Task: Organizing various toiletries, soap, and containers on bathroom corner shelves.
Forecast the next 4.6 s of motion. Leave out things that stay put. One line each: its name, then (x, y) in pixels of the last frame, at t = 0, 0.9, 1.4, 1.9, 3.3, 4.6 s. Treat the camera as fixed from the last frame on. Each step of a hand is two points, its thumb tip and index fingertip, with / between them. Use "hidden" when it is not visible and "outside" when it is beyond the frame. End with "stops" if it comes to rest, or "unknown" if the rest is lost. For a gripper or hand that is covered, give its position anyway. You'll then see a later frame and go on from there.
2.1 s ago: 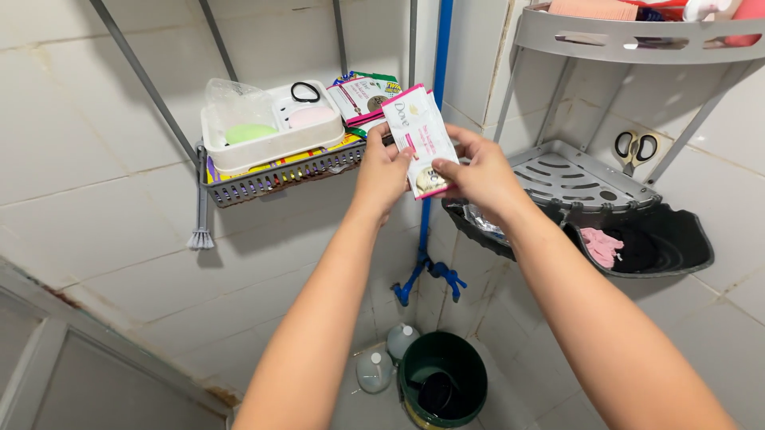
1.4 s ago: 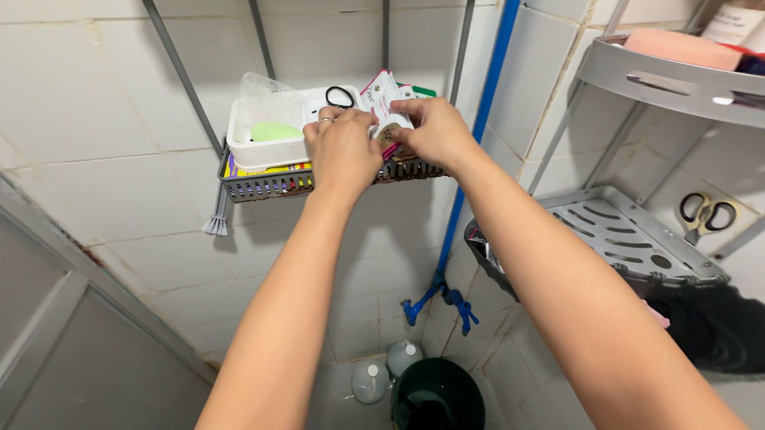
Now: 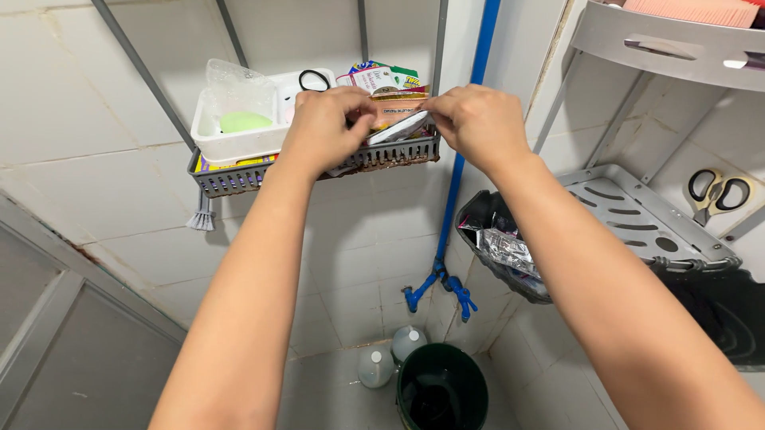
white and pink Dove sachets: (400, 127) (486, 159) (486, 159) (486, 159) (486, 159) hidden
black hook basket of foil wrappers: (502, 248) (502, 248) (502, 248) (501, 257) (460, 220) (566, 402)
left hand: (369, 119)/(371, 117) (457, 139)/(461, 92) (479, 257)/(483, 240) (469, 227)/(476, 220) (409, 169)/(407, 164) (511, 341)/(507, 333)
right hand: (435, 115)/(427, 108) (515, 141)/(511, 120) (627, 224)/(618, 215) (552, 254)/(547, 244) (527, 228)/(540, 216) outside

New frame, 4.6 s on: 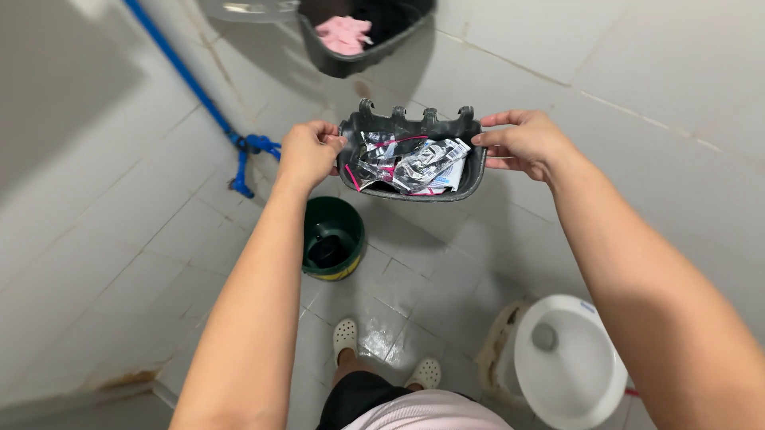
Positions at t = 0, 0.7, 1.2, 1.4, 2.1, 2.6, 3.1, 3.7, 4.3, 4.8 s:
black hook basket of foil wrappers: (411, 158) (464, 203) (459, 223) (456, 232) (439, 255) (430, 259) (430, 260) (434, 257) (425, 250) (425, 250)
left hand: (342, 138)/(339, 136) (423, 175)/(426, 169) (428, 199)/(433, 191) (428, 210)/(433, 203) (412, 240)/(416, 236) (408, 247)/(413, 242) (408, 250)/(412, 244) (408, 258)/(409, 240) (380, 223)/(382, 209) (318, 203)/(324, 195)
right hand: (478, 142)/(480, 127) (519, 225)/(529, 219) (499, 248)/(507, 241) (493, 256)/(500, 250) (467, 269)/(468, 263) (453, 273)/(455, 268) (450, 272)/(455, 266) (442, 271)/(454, 267) (429, 230)/(431, 229) (383, 187)/(381, 184)

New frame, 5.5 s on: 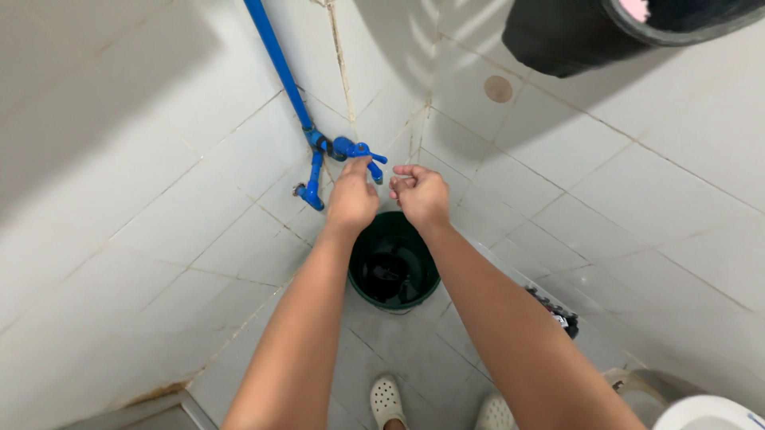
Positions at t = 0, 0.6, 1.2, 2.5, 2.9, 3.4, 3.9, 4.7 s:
blue faucet with lever handle: (368, 159) (377, 164) (391, 191) stops
white soap bar in wrapper: hidden hidden hidden (428, 26) (428, 26) (428, 26) (428, 26) outside
left hand: (367, 185)/(368, 155) (367, 176)/(374, 159) (370, 194)/(353, 164) (498, 200)/(474, 147) (567, 154)/(538, 100) (467, 68)/(465, 30) outside outside
right hand: (395, 179)/(394, 171) (391, 157)/(392, 156) (404, 168)/(400, 163) (650, 127)/(621, 104) outside outside outside outside

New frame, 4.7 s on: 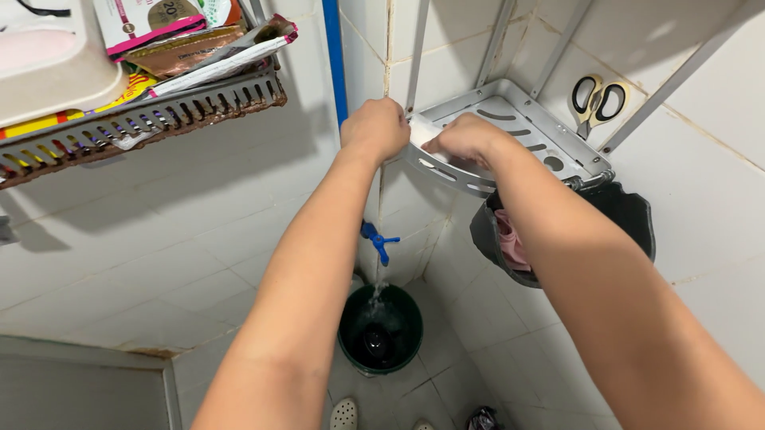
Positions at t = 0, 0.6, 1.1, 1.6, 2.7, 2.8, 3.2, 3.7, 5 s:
white soap bar in wrapper: (424, 135) (394, 94) (220, 49) outside outside outside outside stops
small gray scrub brush: outside outside outside hidden outside outside outside outside (272, 173)
left hand: (398, 127)/(399, 126) (371, 94)/(370, 110) (147, 97)/(170, 70) outside outside outside outside outside (283, 192)/(289, 180)
right hand: (422, 149)/(437, 154) (394, 100)/(399, 106) (182, 60)/(202, 69) outside outside outside outside outside (287, 155)/(291, 152)

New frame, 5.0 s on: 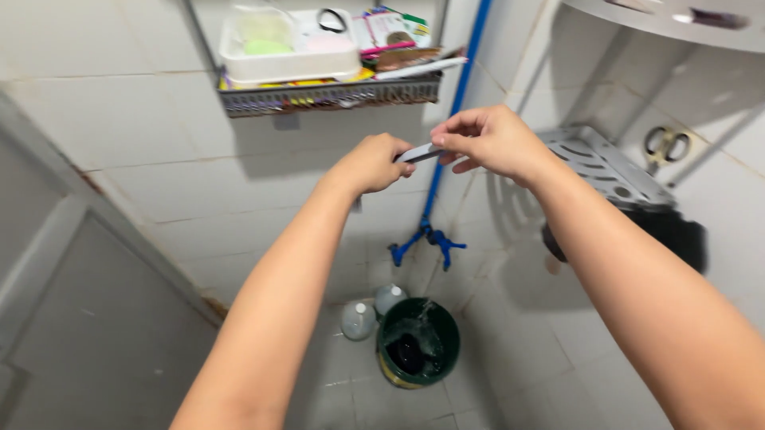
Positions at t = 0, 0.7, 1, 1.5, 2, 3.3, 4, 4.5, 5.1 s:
black hook basket with pink cloth: (639, 242) (639, 242) (639, 242) (639, 242) (639, 242) (636, 259) (639, 273) (625, 285) (581, 330)
small gray scrub brush: (415, 154) (570, 142) (568, 142) (548, 148) (570, 168) (501, 187) stops
left hand: (412, 170)/(413, 164) (499, 154)/(516, 135) (483, 153)/(493, 142) (495, 170)/(504, 160) (521, 182)/(527, 176) (535, 222)/(531, 210) (535, 218)/(518, 228) (540, 247)/(528, 240) (528, 302)/(520, 291)
right hand: (439, 138)/(434, 139) (605, 144)/(604, 131) (598, 157)/(595, 143) (590, 199)/(578, 190) (606, 180)/(603, 175) (646, 246)/(640, 230) (665, 250)/(661, 243) (662, 292)/(664, 296) (626, 395)/(630, 394)

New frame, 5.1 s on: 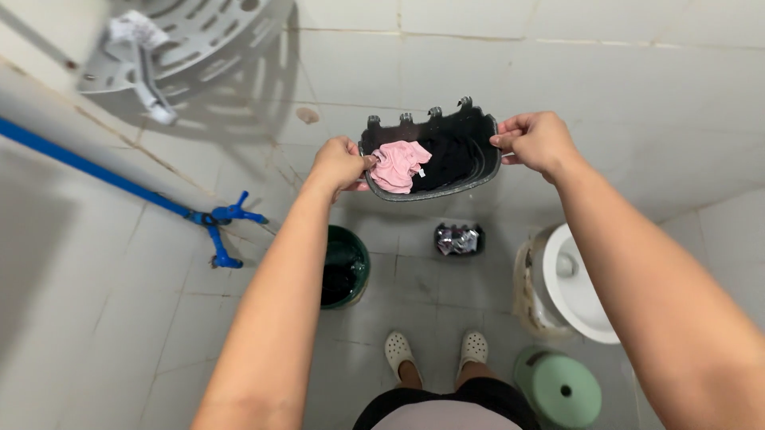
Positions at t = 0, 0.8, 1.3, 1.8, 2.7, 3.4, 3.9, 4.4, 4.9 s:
black hook basket with pink cloth: (430, 155) (454, 188) (447, 227) (440, 241) (436, 234) (453, 226) (453, 226) hidden hidden
left hand: (375, 159)/(360, 159) (411, 186)/(406, 182) (414, 224)/(414, 221) (414, 241)/(411, 238) (416, 240)/(404, 227) (421, 230)/(407, 207) (399, 199)/(382, 178) (344, 176)/(321, 156) (224, 172)/(191, 137)
right hand: (496, 140)/(497, 135) (501, 192)/(502, 186) (480, 234)/(479, 230) (469, 248)/(466, 244) (453, 241)/(463, 233) (459, 224)/(469, 209) (444, 175)/(450, 167) (462, 112)/(459, 104) (392, 39)/(385, 21)

